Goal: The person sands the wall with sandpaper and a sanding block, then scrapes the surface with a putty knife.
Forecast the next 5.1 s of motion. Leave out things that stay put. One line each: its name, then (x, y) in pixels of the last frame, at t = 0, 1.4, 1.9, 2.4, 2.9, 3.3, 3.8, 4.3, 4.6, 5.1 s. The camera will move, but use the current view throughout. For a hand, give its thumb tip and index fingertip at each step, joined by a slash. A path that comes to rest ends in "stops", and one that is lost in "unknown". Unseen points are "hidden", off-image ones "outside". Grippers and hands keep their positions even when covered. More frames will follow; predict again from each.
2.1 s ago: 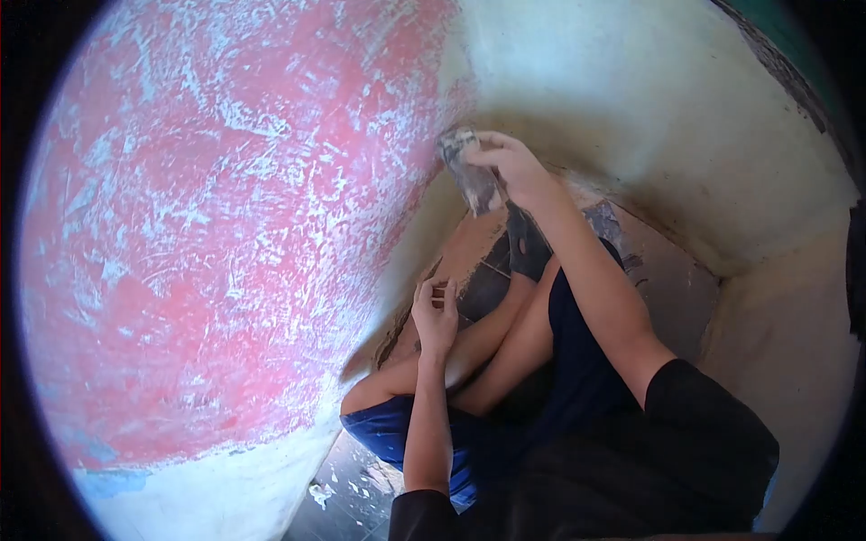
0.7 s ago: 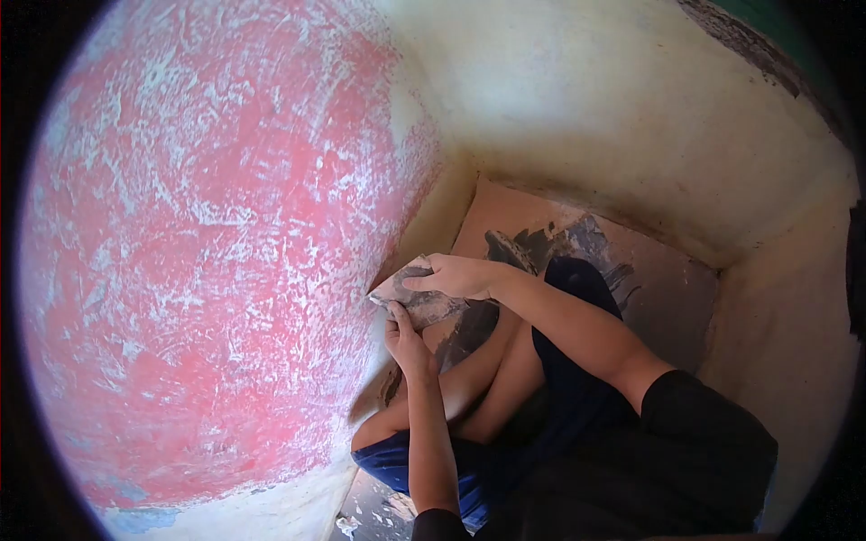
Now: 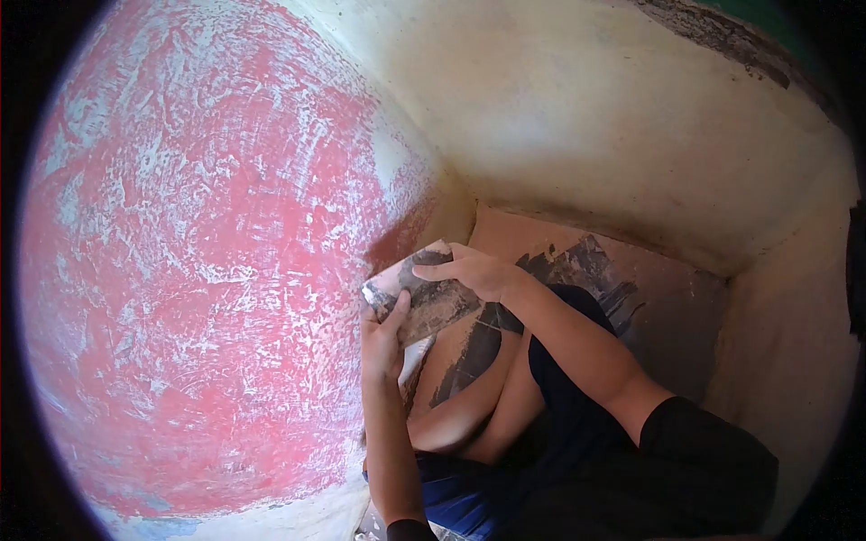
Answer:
worn gray sandpaper sheet: (422, 292) (435, 193) (415, 167) (373, 164) (321, 194) (335, 190) (385, 149) (394, 152) (407, 151) (406, 146)
left hand: (404, 296)/(400, 281) (250, 336)/(221, 291) (245, 338)/(218, 298) stops
right hand: (417, 269)/(407, 274) (416, 188)/(432, 175) (384, 191)/(400, 160) (362, 194)/(365, 160) (338, 215)/(328, 189) (349, 214)/(335, 188) (376, 190)/(366, 163) (389, 182)/(399, 158) (391, 182)/(404, 161) (393, 170)/(408, 141)

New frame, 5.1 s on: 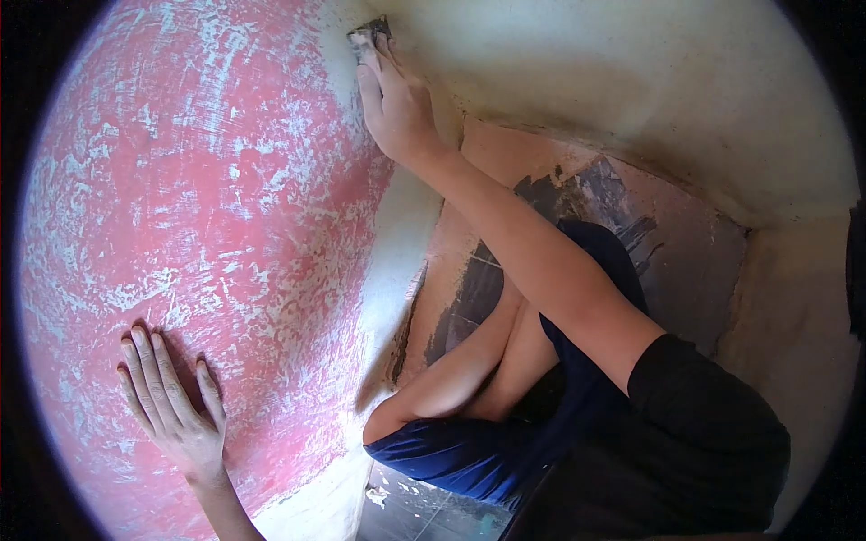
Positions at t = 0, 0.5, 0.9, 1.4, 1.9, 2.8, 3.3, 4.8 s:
worn gray sandpaper sheet: (371, 45) (373, 49) (365, 102) (353, 51) (350, 31) (350, 24) (358, 57) (371, 150)
right hand: (354, 80)/(373, 38) (354, 74)/(373, 43) (350, 126)/(344, 78) (340, 86)/(336, 37) (328, 77)/(327, 25) (334, 63)/(334, 19) (342, 90)/(343, 44) (356, 159)/(354, 118)

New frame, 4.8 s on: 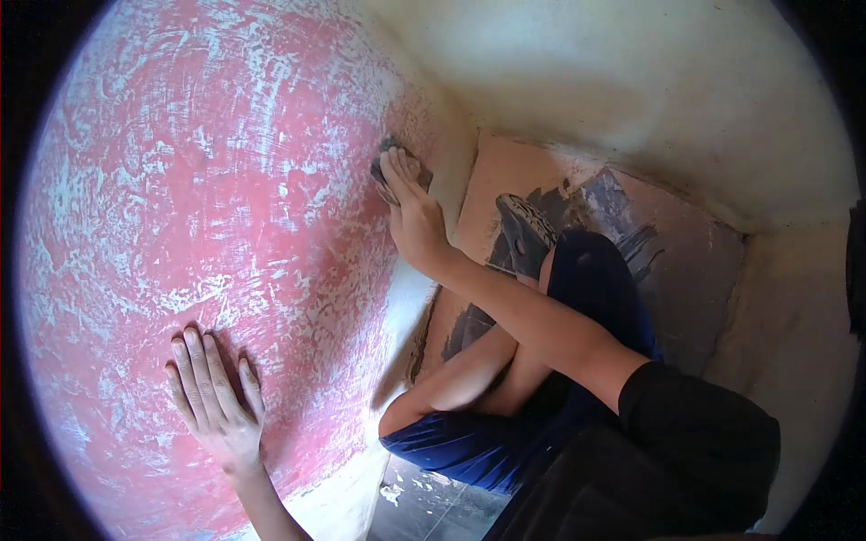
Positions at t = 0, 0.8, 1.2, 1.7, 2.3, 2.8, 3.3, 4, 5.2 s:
worn gray sandpaper sheet: (401, 170) (399, 83) (331, 81) (344, 107) (445, 114) (436, 100) (412, 90) (354, 92) (444, 119)
right hand: (387, 178)/(385, 141) (390, 102)/(390, 66) (353, 118)/(331, 72) (362, 129)/(333, 99) (419, 132)/(417, 94) (417, 116)/(415, 85) (393, 110)/(385, 102) (330, 102)/(315, 89) (444, 128)/(442, 100)

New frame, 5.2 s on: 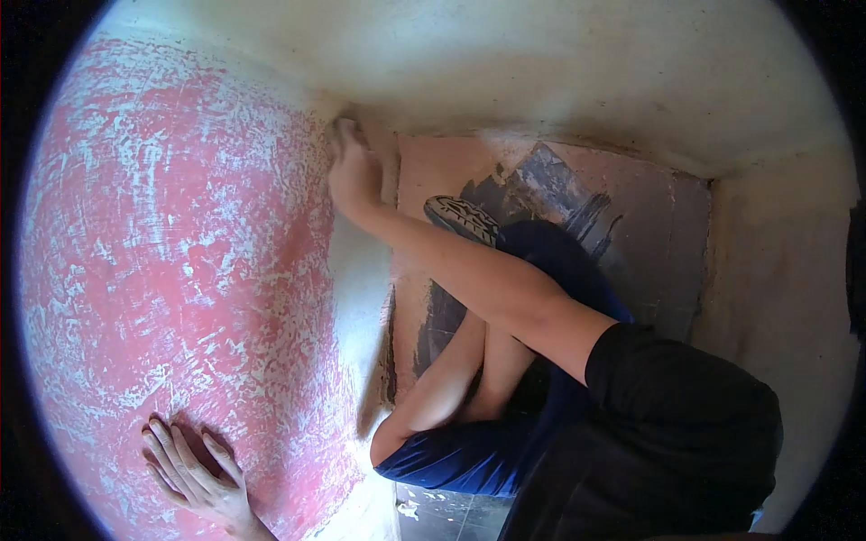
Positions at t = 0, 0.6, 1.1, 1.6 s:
worn gray sandpaper sheet: (346, 137) (266, 156) (257, 110) (240, 126)
right hand: (348, 146)/(339, 117) (276, 180)/(247, 145) (265, 135)/(250, 99) (240, 136)/(210, 114)

